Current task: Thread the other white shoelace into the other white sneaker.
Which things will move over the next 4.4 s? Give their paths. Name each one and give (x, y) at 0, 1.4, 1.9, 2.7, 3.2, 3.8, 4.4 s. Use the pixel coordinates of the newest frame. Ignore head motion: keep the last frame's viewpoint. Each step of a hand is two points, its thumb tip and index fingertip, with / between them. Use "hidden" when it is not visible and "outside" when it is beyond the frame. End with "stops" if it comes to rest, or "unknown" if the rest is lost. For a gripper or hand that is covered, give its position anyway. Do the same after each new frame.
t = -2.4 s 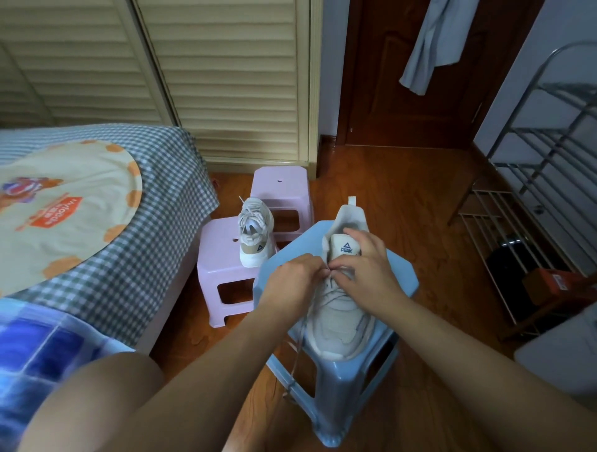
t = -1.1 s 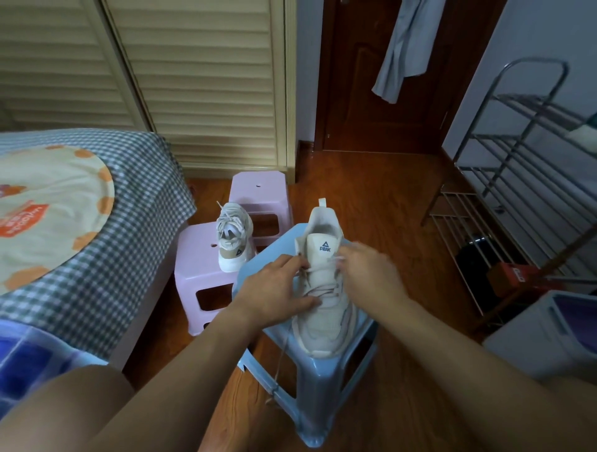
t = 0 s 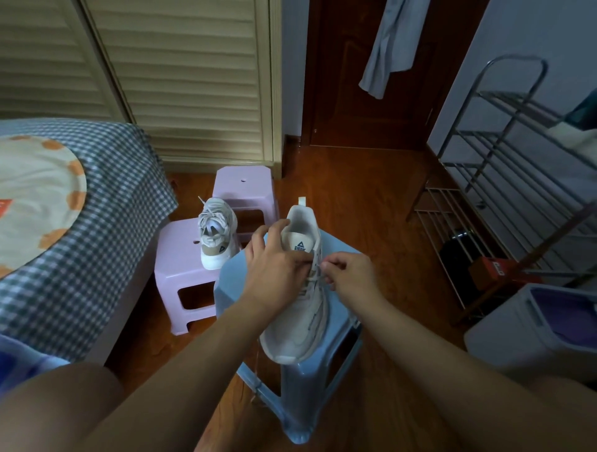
white sneaker: (304, 294) (296, 291) (295, 286) (297, 280) (307, 273) (318, 283) (319, 272)
white shoelace: (312, 278) (294, 278) (297, 276) (285, 261) (274, 274) (324, 287) (353, 261)
left hand: (308, 264)/(310, 260) (288, 275)/(274, 264) (272, 259)/(271, 273) (237, 263)/(213, 282) (273, 262)/(273, 283) (317, 309)/(310, 299) (358, 306)/(350, 236)
right hand: (322, 265)/(318, 265) (333, 269)/(303, 239) (333, 253)/(330, 228) (326, 246)/(321, 250) (288, 293)/(276, 289) (347, 301)/(343, 291) (375, 250)/(353, 236)

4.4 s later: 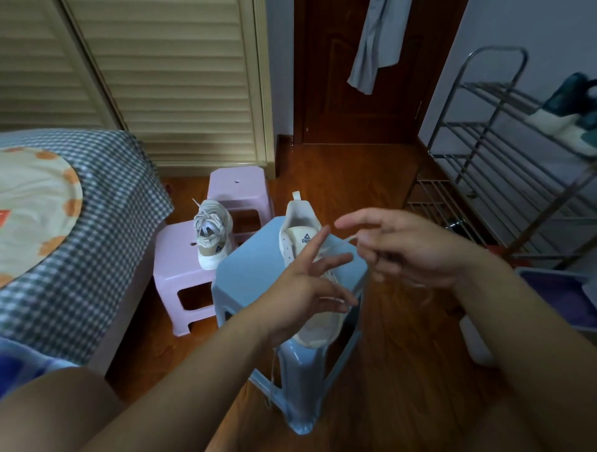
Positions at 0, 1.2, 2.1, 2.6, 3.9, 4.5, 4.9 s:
white sneaker: (308, 263) (314, 277) (314, 274) (312, 274) stops
white shoelace: (338, 250) (319, 268) (319, 265) (317, 267) (309, 263) (309, 258) (299, 263)
left hand: (345, 292)/(336, 227) (309, 261)/(301, 261) (309, 269)/(312, 263) (306, 262)/(303, 254) (303, 248)/(301, 244) (294, 246)/(294, 240) unknown
right hand: (357, 238)/(337, 226) (320, 245)/(323, 256) (320, 241)/(327, 251) (325, 238)/(327, 251) (313, 249)/(313, 244) (313, 244)/(304, 240) (346, 245)/(310, 238)

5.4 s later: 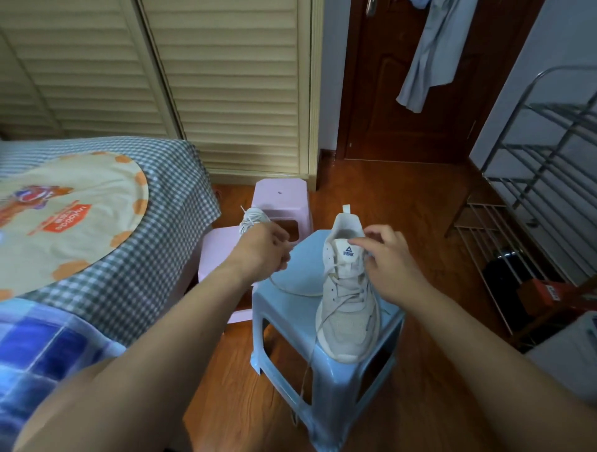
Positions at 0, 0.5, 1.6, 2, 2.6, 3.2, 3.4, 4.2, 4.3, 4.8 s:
white shoelace: (328, 284) (325, 285) (333, 278) (321, 266) (317, 264) (332, 280) (333, 280) (332, 281) (331, 283) (345, 263)
left hand: (285, 246)/(286, 239) (222, 215)/(227, 214) (281, 291)/(281, 299) (211, 235)/(216, 243) (167, 233)/(166, 227) (320, 254)/(323, 265) (323, 260)/(318, 270) (329, 253)/(319, 268) (333, 247)/(326, 249) (316, 249)/(324, 258)
right hand: (368, 252)/(350, 235) (335, 257)/(338, 270) (358, 259)/(352, 252) (356, 260)/(351, 255) (359, 259)/(351, 257) (343, 252)/(334, 244) (340, 254)/(332, 249) (334, 258)/(327, 260) (334, 256)/(328, 260) (444, 222)/(438, 214)

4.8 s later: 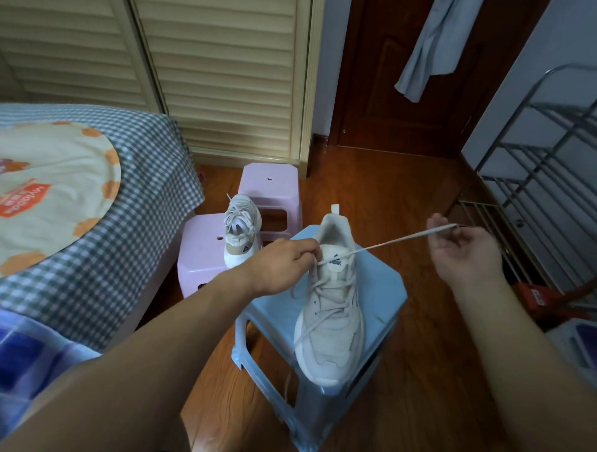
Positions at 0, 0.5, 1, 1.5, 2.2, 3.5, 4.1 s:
white shoelace: (340, 266) (331, 285) (338, 263) (371, 256) (320, 293) (347, 280) (352, 259)
left hand: (311, 253)/(320, 263) (300, 264)/(319, 262) (309, 249)/(318, 263) (337, 207)/(371, 196) (241, 211)/(244, 201) (354, 252)/(353, 253) (346, 274)/(344, 249)
right hand: (450, 229)/(445, 220) (334, 269)/(340, 268) (395, 228)/(394, 235) (347, 192)/(342, 197) (343, 258)/(358, 269) (360, 266)/(351, 266) (414, 235)/(394, 241)

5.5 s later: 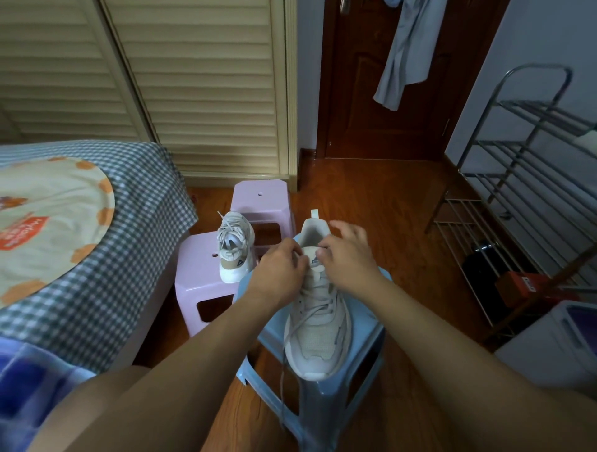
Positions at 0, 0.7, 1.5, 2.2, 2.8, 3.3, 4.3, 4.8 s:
white sneaker: (317, 300) (314, 301) (301, 308) (304, 300) stops
white shoelace: (314, 298) (303, 315) (250, 305) (287, 321) (285, 325) (291, 308) (297, 297) (295, 299)
left hand: (305, 253)/(301, 253) (300, 318)/(293, 320) (211, 293)/(208, 314) (213, 316)/(200, 342) (258, 320)/(249, 339) (250, 269)/(251, 281) (283, 299)/(279, 305) (281, 296)/(281, 303)
right hand: (319, 246)/(317, 248) (316, 314)/(305, 286) (290, 278)/(283, 266) (366, 322)/(373, 334) (297, 328)/(301, 349) (306, 327)/(326, 351) (310, 300)/(300, 290) (303, 301)/(298, 290)

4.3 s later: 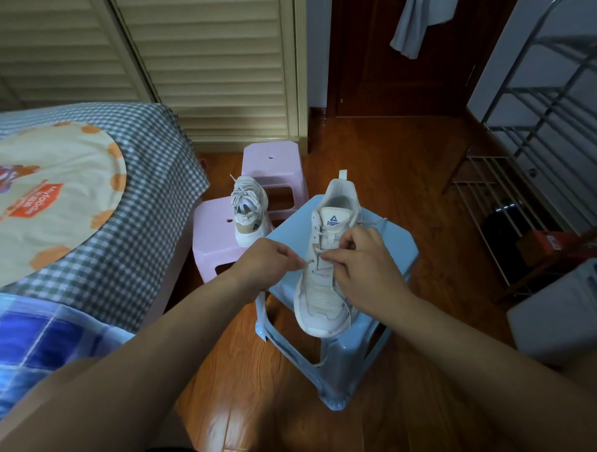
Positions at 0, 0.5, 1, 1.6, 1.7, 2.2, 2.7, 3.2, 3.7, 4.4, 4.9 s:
white sneaker: (328, 259) (325, 260) (325, 260) (333, 261) (334, 261) (334, 272) (346, 268) (347, 267) (334, 264) stops
white shoelace: (319, 258) (316, 260) (314, 260) (348, 251) (355, 253) (332, 277) (372, 263) (352, 267) (369, 269) (384, 300) (390, 348)
left hand: (305, 260)/(301, 266) (302, 257)/(302, 264) (308, 260)/(311, 266) (317, 263)/(330, 250) (316, 278)/(329, 250) (322, 263)/(332, 239) (327, 228)/(341, 243) (367, 295)/(335, 244) (340, 297)/(327, 238) (370, 313)/(366, 331) (376, 363)/(362, 368)
right hand: (332, 260)/(322, 251) (326, 261)/(319, 251) (317, 260)/(315, 248) (443, 230)/(431, 220) (457, 231)/(451, 222) (341, 281)/(347, 284) (453, 251)/(449, 257) (362, 271)/(370, 273) (451, 282)/(458, 284) (457, 237)/(463, 252) (454, 228)/(443, 206)

